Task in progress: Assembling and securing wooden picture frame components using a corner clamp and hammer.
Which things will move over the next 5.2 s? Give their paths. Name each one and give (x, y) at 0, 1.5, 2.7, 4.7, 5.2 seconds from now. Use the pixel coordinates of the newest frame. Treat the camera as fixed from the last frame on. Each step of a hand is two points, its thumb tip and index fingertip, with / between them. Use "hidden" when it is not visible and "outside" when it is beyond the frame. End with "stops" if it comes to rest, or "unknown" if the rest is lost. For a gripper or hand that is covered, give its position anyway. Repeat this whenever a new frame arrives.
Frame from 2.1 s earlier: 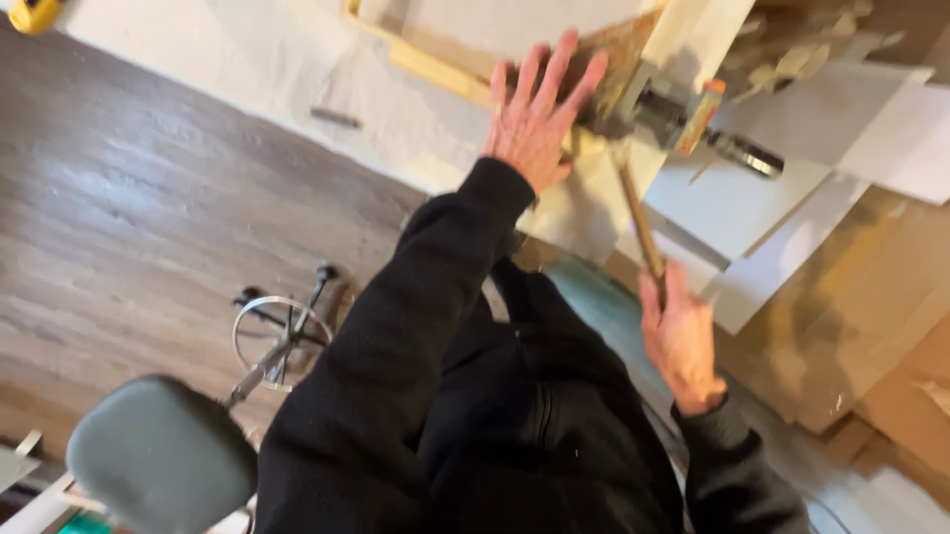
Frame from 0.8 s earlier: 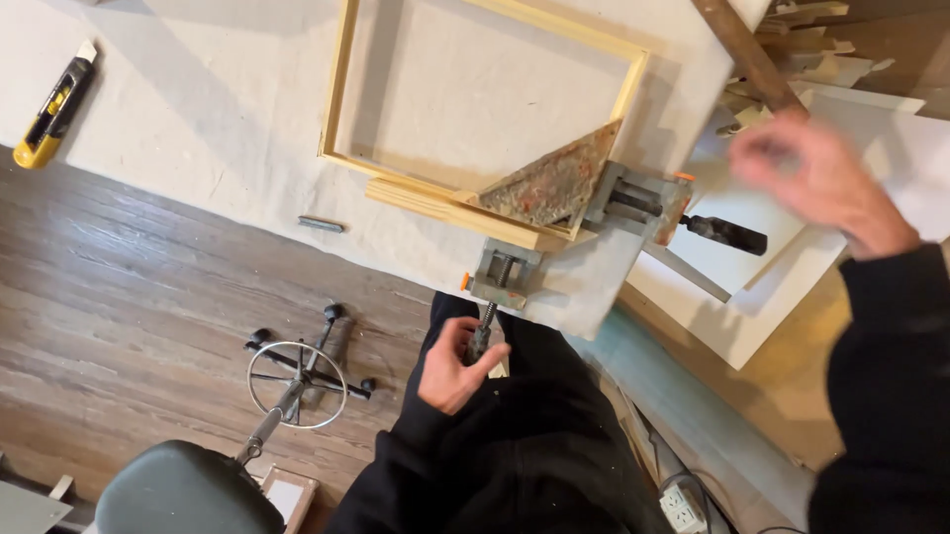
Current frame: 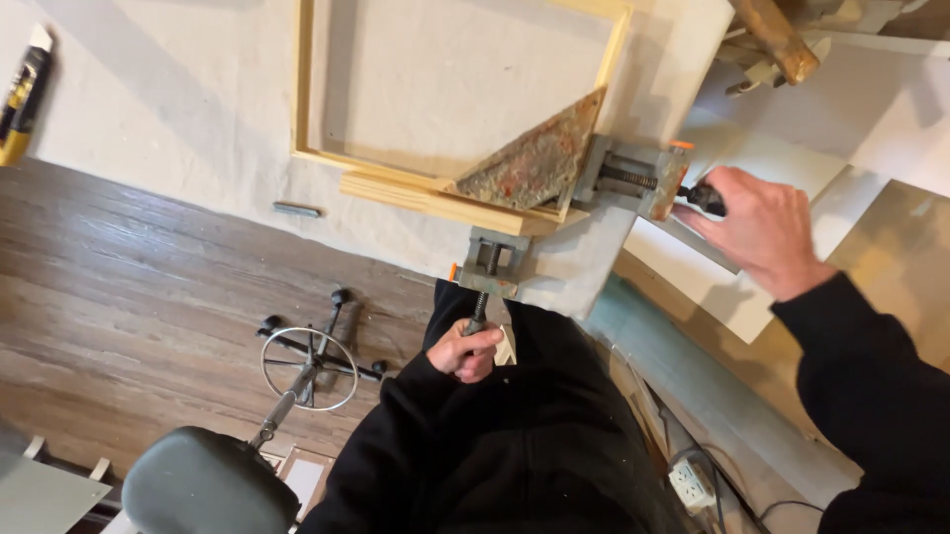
rectangular light wooden picture frame: (453, 86) (453, 86) (448, 63) (517, 47) (494, 19)
paint-stained triangular plate: (542, 157) (542, 157) (535, 140) (469, 71) (469, 71)
left hand: (496, 336)/(476, 353) (453, 334)/(475, 335) (515, 209)/(500, 129) outside outside
right hand: (683, 206)/(717, 191) (737, 179)/(714, 217) (763, 191)/(768, 173) (341, 243)/(379, 201) (308, 285)/(310, 269)

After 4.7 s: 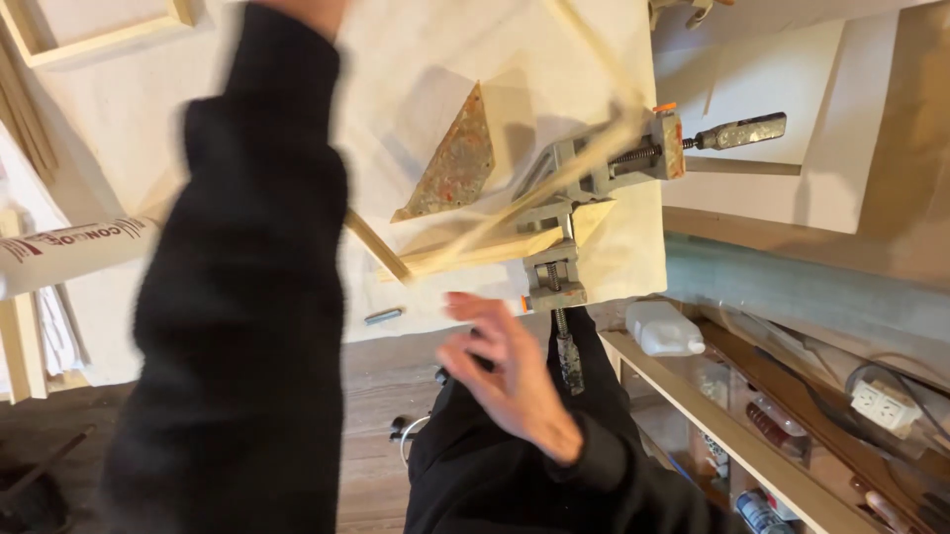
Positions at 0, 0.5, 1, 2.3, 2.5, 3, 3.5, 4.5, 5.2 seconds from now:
rectangular light wooden picture frame: (482, 126) (454, 124) hidden (435, 160) (435, 159) (431, 158) (435, 156) (436, 149) (419, 157)
paint-stained triangular plate: (454, 163) (454, 163) (454, 163) (454, 163) (450, 165) (513, 138) (508, 170) (527, 188) (519, 205)
short mitred wooden strip: (497, 249) (497, 249) (497, 249) (497, 249) (497, 249) (497, 249) (497, 249) (497, 249) (465, 258)
left hand: outside (555, 4)/(547, 7) unknown
right hand: (444, 350)/(454, 306) (439, 394)/(434, 381) (607, 169)/(612, 154) (549, 103)/(565, 88) (553, 109)/(566, 86) (553, 112)/(563, 91) (552, 109)/(562, 87) (551, 124)/(552, 101) (545, 229)/(483, 188)

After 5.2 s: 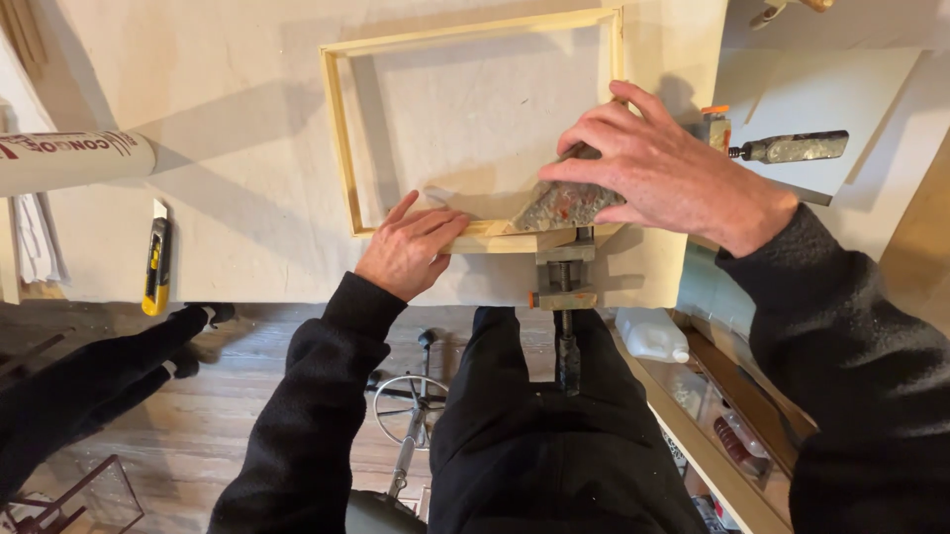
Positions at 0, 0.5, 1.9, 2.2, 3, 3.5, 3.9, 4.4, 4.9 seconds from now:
rectangular light wooden picture frame: (475, 128) (483, 132) (493, 128) (493, 128) (482, 121) (495, 128) stops
paint-stained triangular plate: (567, 196) (565, 199) (593, 165) (592, 170) (582, 179) (579, 173) (582, 182) stops
short mitred wooden strip: (497, 242) (501, 245) (585, 243) (583, 242) (537, 244) (542, 246) (579, 246) stops
black clamp screw handle: (568, 365) (568, 365) (568, 371) (570, 367) (570, 367) (570, 367) (570, 367) (561, 378) (552, 377)
left hand: (440, 258)/(465, 219) (447, 262)/(470, 222) (564, 260)/(587, 235) (560, 263)/(586, 237) (454, 224)/(472, 215) (502, 241)/(522, 208) (552, 264)/(566, 250) (553, 265)/(568, 252) (547, 270)/(566, 253)
right hand: (601, 233)/(544, 178) (598, 234)/(552, 164) (552, 381)/(582, 349) (606, 270)/(631, 240) (584, 247)/(584, 200) (587, 249)/(585, 198) (608, 327)/(630, 312) (572, 372)/(544, 364) (553, 377)/(553, 365)

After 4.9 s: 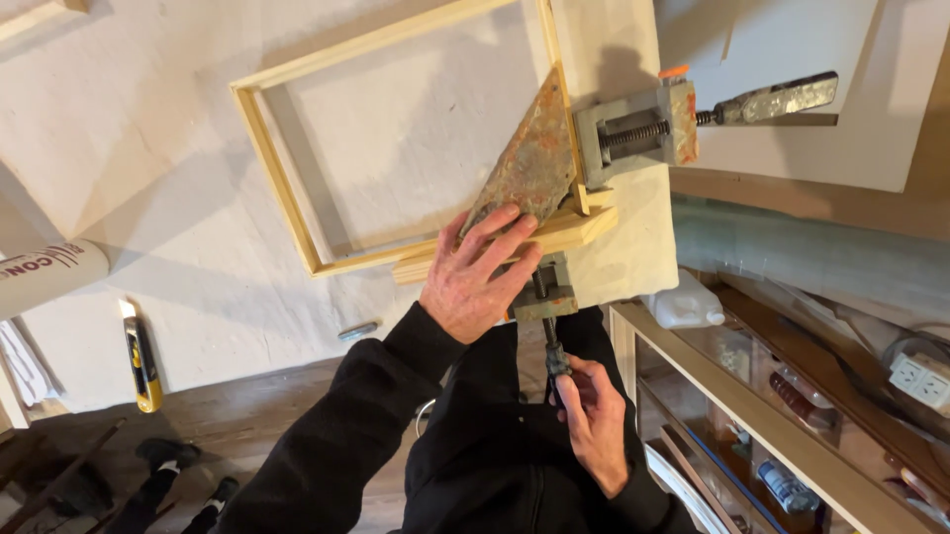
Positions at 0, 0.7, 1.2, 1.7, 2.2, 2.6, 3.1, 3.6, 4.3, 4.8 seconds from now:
paint-stained triangular plate: (534, 160) (540, 152) (534, 154) (538, 143) (558, 122) (553, 116) (557, 120) (554, 110) (557, 109) (558, 116)
black clamp screw handle: (779, 99) (779, 99) (779, 99) (779, 99) (784, 73) (785, 62) (767, 85) (756, 86) (765, 83) (748, 93)
left hand: (517, 266)/(531, 244) (517, 269)/(536, 247) (519, 269)/(533, 247) (561, 259)/(576, 206) (570, 253)/(580, 202) (570, 242)/(582, 191) (568, 243)/(580, 190) (567, 245)/(580, 192) (570, 239)/(580, 189) (573, 237)/(580, 193)
right hand: (561, 373)/(561, 360) (567, 360)/(544, 371) (568, 364)/(548, 367) (632, 144)/(614, 111) outside (751, 116)/(752, 45) (749, 104)/(743, 82) (747, 81)/(735, 106) (762, 116)/(733, 71) (717, 108)/(734, 83)

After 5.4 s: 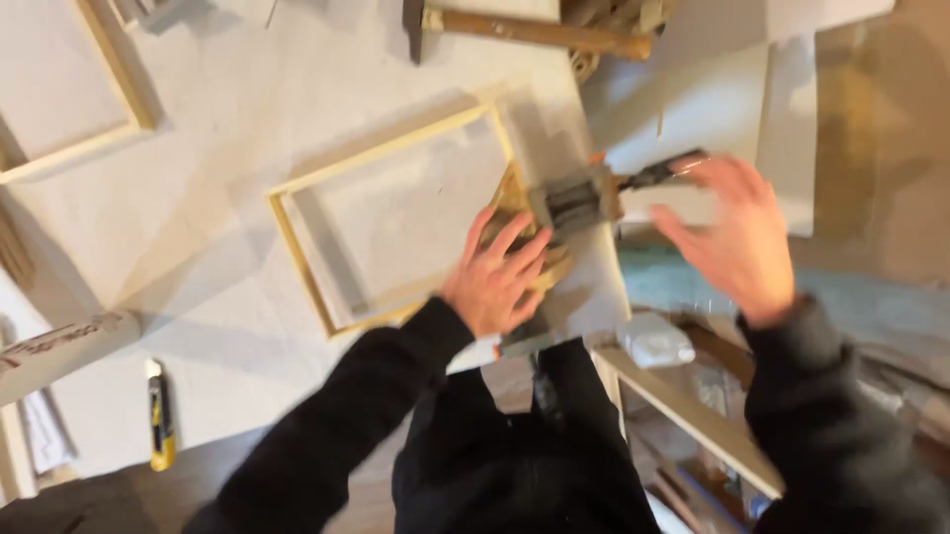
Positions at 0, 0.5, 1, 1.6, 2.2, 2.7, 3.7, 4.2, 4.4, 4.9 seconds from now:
paint-stained triangular plate: (506, 211) (508, 226) (525, 242) stops
short mitred wooden strip: (552, 270) (552, 270) (544, 299) (498, 313) (496, 311) (490, 312) (479, 310) (481, 311) (482, 310) (462, 311)
black clamp screw handle: (545, 395) (555, 419) hidden hidden hidden hidden (602, 409) (602, 409) (602, 409) (573, 400)
left hand: (538, 292)/(538, 247) (540, 306)/(547, 263) (516, 305)/(530, 258) (427, 318)/(439, 305) (431, 314)/(444, 300) (425, 316)/(436, 307) (395, 310)/(408, 298) (398, 312)/(409, 297) (403, 312)/(416, 297) (407, 315)/(417, 303)
right hand: (660, 216)/(679, 189) (545, 410)/(546, 419) (508, 341)/(571, 290) (514, 333)/(563, 291) (513, 332)/(551, 294) (512, 334)/(549, 292) (511, 335)/(547, 289) (510, 339)/(548, 292) (511, 337)/(549, 293) (541, 400)/(575, 377)

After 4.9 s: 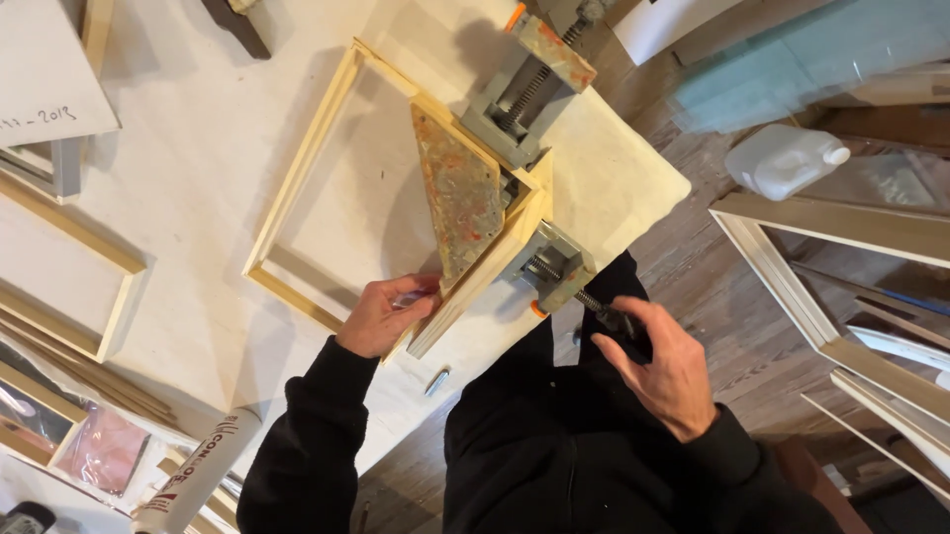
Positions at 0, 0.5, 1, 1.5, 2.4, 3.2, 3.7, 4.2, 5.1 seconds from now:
black clamp screw handle: (626, 329) (629, 329) (626, 334) (606, 316) (626, 331) (621, 334) (601, 334) (606, 330) (586, 360)
right hand: (596, 339)/(623, 298) (612, 326)/(617, 302) (626, 306)/(603, 325) (531, 199)/(564, 196) (608, 334)/(629, 297) (619, 339)/(616, 307) (576, 327)/(601, 329) (586, 337)/(613, 337) (555, 228)/(553, 209)

